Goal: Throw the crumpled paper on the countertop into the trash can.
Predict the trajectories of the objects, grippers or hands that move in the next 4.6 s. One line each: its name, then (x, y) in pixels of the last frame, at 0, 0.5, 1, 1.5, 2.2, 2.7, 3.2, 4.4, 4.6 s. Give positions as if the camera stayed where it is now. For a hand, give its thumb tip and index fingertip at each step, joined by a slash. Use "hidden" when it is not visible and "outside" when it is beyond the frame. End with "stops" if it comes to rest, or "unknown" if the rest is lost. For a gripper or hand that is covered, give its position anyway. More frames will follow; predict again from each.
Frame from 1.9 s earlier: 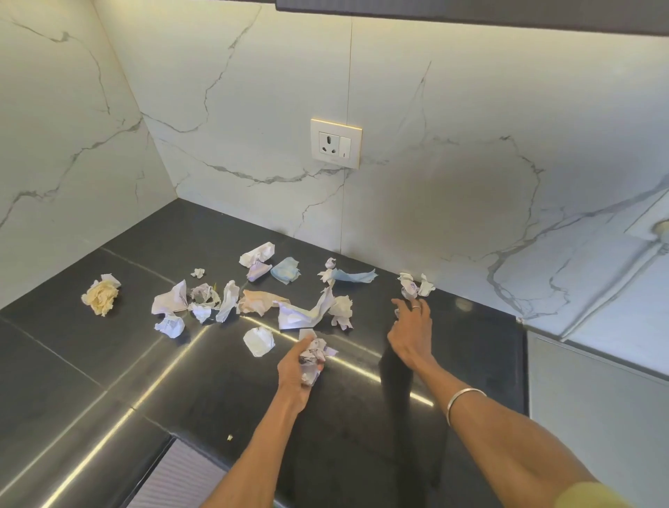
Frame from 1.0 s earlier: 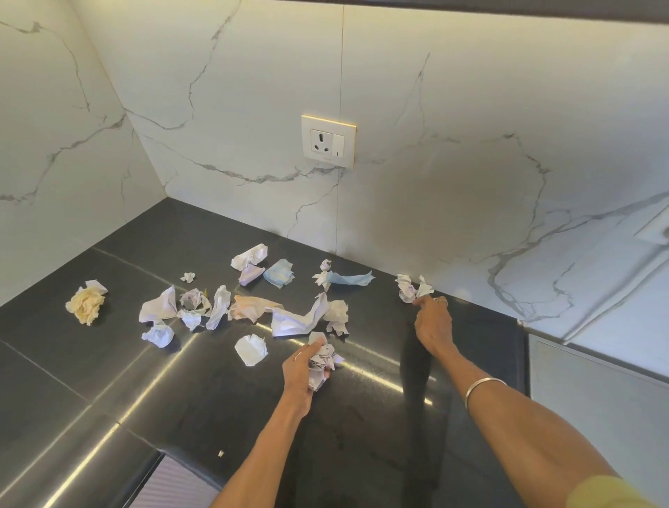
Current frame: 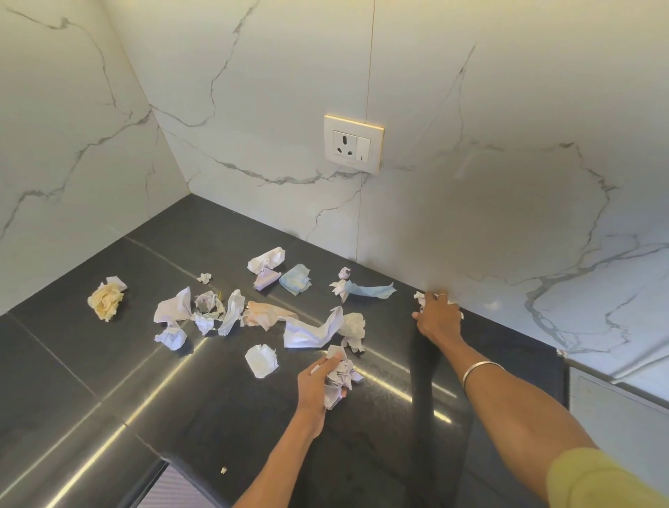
bunch of crumpled white paper: (340, 376) (339, 377) (339, 377) (339, 377) (341, 383) (337, 391) (337, 388) (326, 413) (314, 431)
crumpled printed white paper: (420, 300) (440, 309) (452, 307) (435, 314) (441, 323) (439, 321) (426, 325) (377, 379) (357, 401)
left hand: (341, 358)/(346, 366) (339, 358)/(344, 366) (340, 357)/(346, 368) (339, 358)/(345, 366) (342, 367)/(345, 373) (340, 376)/(342, 380) (339, 370)/(342, 376) (330, 396)/(333, 398) (314, 413)/(318, 416)
right hand: (418, 312)/(432, 297) (448, 319)/(443, 310) (461, 317)/(459, 307) (440, 329)/(438, 318) (457, 327)/(460, 318) (445, 327)/(447, 320) (435, 335)/(431, 328) (382, 397)/(380, 384) (364, 417)/(360, 410)

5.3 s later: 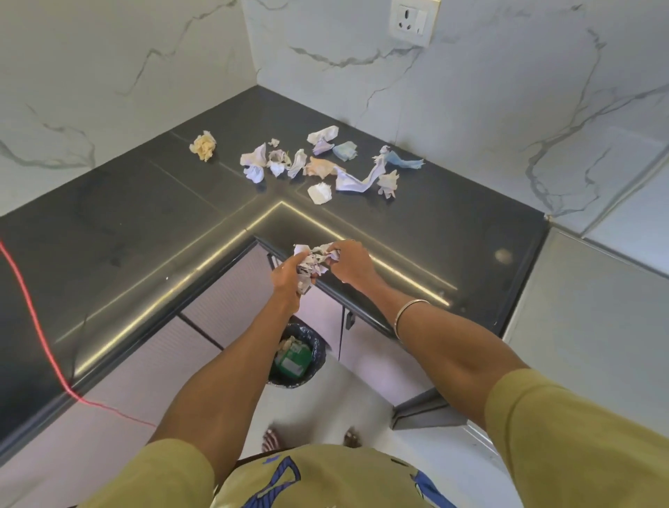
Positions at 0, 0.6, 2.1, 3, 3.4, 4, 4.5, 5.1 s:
bunch of crumpled white paper: (307, 267) (274, 303) (289, 359) hidden hidden (283, 351) (283, 351) hidden
crumpled printed white paper: (326, 255) (291, 294) (297, 353) hidden hidden hidden hidden hidden
left hand: (308, 257)/(308, 263) (275, 290)/(275, 299) (279, 352)/(279, 358) (265, 340)/(266, 345) (270, 334)/(270, 327) (268, 271)/(269, 258) (306, 228)/(305, 216) (359, 187)/(358, 186)
right hand: (333, 263)/(328, 259) (293, 298)/(293, 293) (300, 365)/(300, 364) (294, 348)/(300, 340) (289, 338)/(296, 327) (294, 274)/(304, 262) (345, 225)/(346, 226) (393, 201)/(390, 189)

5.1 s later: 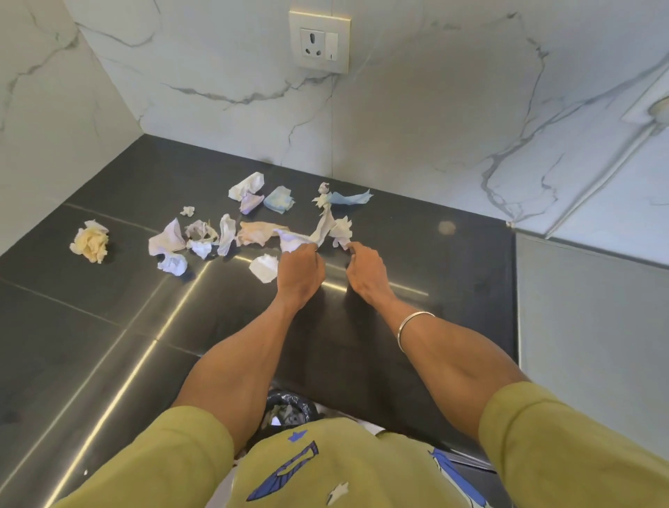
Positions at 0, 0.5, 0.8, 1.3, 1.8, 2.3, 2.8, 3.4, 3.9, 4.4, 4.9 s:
long bent white paper: (306, 238) (308, 232) (310, 229) (311, 243) (314, 222) (313, 225) (313, 209) (306, 216) (299, 223) stops
crumpled off-white paper: (341, 231) (341, 231) (335, 235) (337, 246) (329, 233) (324, 240) (326, 226) (321, 232) (315, 243) hidden hidden
blue paper strip: (349, 198) (349, 198) (349, 198) (349, 198) (349, 198) (349, 198) (342, 200) (340, 210) (313, 217) (312, 221) (316, 224)
small jagged white paper scrap: (321, 200) (321, 200) (321, 200) (321, 200) (321, 200) (321, 200) (321, 200) (321, 200) (321, 200) (325, 202) (328, 214)
left hand: (315, 254)/(312, 251) (329, 242)/(320, 233) (326, 243)/(313, 245) (321, 244)/(293, 238) (310, 223)/(304, 219) (327, 229)/(317, 226) (323, 214)/(319, 211) (319, 218)/(315, 219) (311, 223)/(316, 226) (314, 216)/(314, 220) (316, 220)/(312, 219)
right hand: (358, 260)/(349, 243) (358, 237)/(363, 216) (339, 241)/(339, 217) (343, 249)/(343, 245) (323, 229)/(327, 225) (340, 220)/(333, 220) (346, 216)/(343, 187) (344, 213)/(341, 217) (316, 219)/(319, 216) (326, 202)/(326, 199) (328, 216)/(321, 212)

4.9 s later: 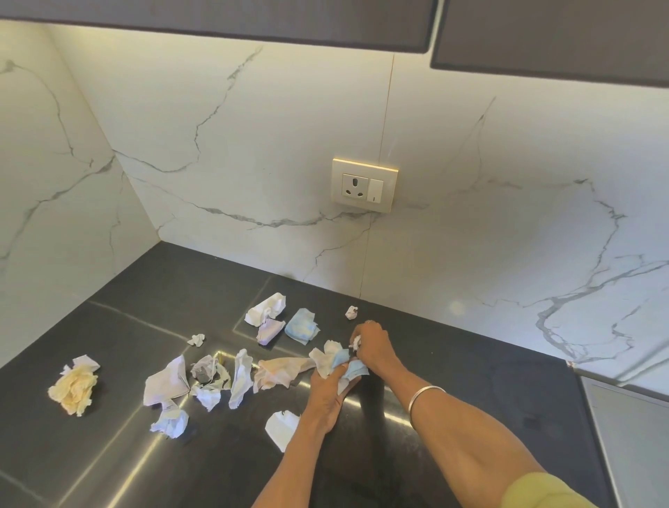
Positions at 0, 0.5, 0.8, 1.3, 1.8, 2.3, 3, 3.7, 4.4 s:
long bent white paper: (323, 358) (325, 359) (321, 369) (321, 373) (316, 361) (317, 361) (324, 377) (196, 411) (211, 413)
blue paper strip: (345, 361) (344, 361) (341, 367) (337, 368) (333, 358) (333, 356) (330, 357) (216, 401) (233, 405)
small jagged white paper scrap: (355, 342) (358, 359) (353, 367) hidden hidden hidden hidden hidden hidden
tiny white paper ball: (351, 312) (351, 312) (351, 312) (351, 312) (353, 313) (348, 335) (339, 371) hidden hidden
left hand: (347, 363)/(342, 359) (351, 367)/(341, 361) (342, 374)/(343, 374) (351, 374)/(353, 376) (347, 371)/(345, 366) (344, 365)/(342, 361) (330, 364)/(339, 360) (241, 402)/(238, 397) (256, 408)/(252, 404)
right hand: (359, 352)/(351, 345) (357, 365)/(354, 359) (357, 380)/(352, 373) (347, 381)/(347, 366) (365, 335)/(357, 313) (355, 335)/(348, 330) (336, 379)/(340, 372) (259, 432)/(268, 403) (303, 384)/(292, 366)

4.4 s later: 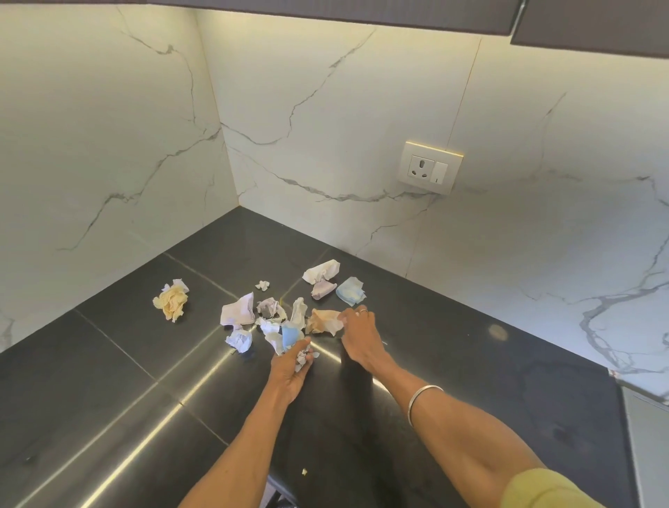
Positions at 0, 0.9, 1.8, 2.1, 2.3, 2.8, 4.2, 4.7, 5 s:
long bent white paper: (273, 336) (297, 312) (307, 319) (303, 334) (290, 347) (240, 377) (248, 432) outside outside
blue paper strip: (291, 334) (312, 315) (319, 318) (318, 332) (306, 342) (265, 363) (271, 407) outside outside
squarish white paper wad: hidden hidden (366, 334) (371, 347) (364, 354) (320, 352) (349, 422) outside outside
crumpled peach paper: (325, 322) (353, 291) (362, 299) (362, 313) (353, 320) (309, 317) (321, 396) outside outside
narrow crumpled white paper: (298, 312) (298, 312) (298, 312) (298, 312) (298, 312) (298, 312) (313, 386) outside outside
left hand: (308, 340)/(303, 339) (331, 322)/(326, 321) (335, 325)/(330, 324) (336, 341)/(329, 339) (325, 351)/(318, 348) (284, 372)/(278, 370) (293, 419)/(279, 415) outside outside
right hand: (348, 330)/(341, 315) (350, 309)/(359, 283) (358, 307)/(362, 311) (355, 323)/(368, 317) (356, 336)/(352, 320) (311, 316)/(310, 320) (336, 392)/(332, 374) outside/(296, 494) outside

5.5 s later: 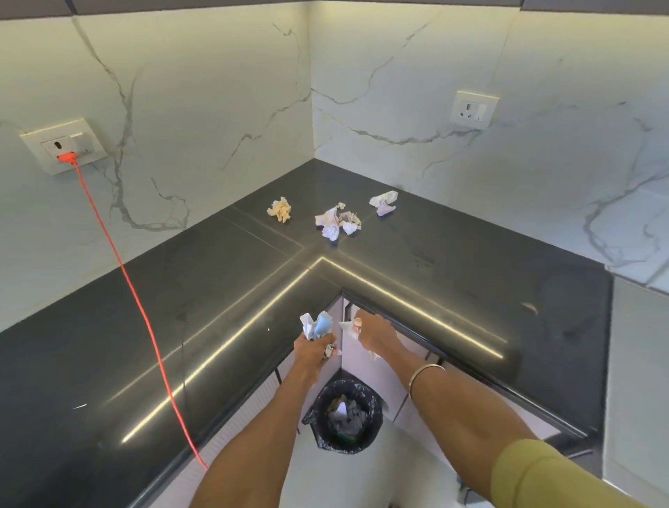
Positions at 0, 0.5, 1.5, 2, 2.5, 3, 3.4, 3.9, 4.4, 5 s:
long bent white paper: (307, 324) (323, 338) (334, 405) (338, 417) (338, 417) (338, 417) (338, 417) (338, 417) (338, 417) hidden
blue paper strip: (322, 324) (337, 340) (345, 402) hidden hidden hidden hidden hidden hidden hidden
squarish white paper wad: (384, 362) (380, 384) (350, 429) (352, 426) hidden hidden hidden hidden hidden hidden
crumpled peach paper: (356, 327) (363, 349) (351, 417) (356, 415) (356, 415) (356, 415) (356, 415) (356, 415) hidden hidden
narrow crumpled white paper: (348, 329) (353, 355) hidden hidden hidden hidden hidden hidden hidden hidden
left hand: (336, 340)/(326, 333) (347, 355)/(336, 351) (350, 404)/(336, 406) (343, 403)/(339, 409) (367, 384)/(362, 397) (364, 362)/(358, 367) (356, 316)/(349, 320) (347, 263)/(337, 269) (338, 234)/(334, 225) (342, 236)/(327, 211)
right hand: (361, 332)/(359, 323) (362, 353)/(362, 354) (345, 405)/(351, 412) (365, 399)/(368, 408) (389, 379)/(391, 391) (396, 362)/(395, 364) (384, 317)/(388, 323) (381, 260)/(386, 264) (376, 231)/(373, 230) (346, 225)/(352, 205)

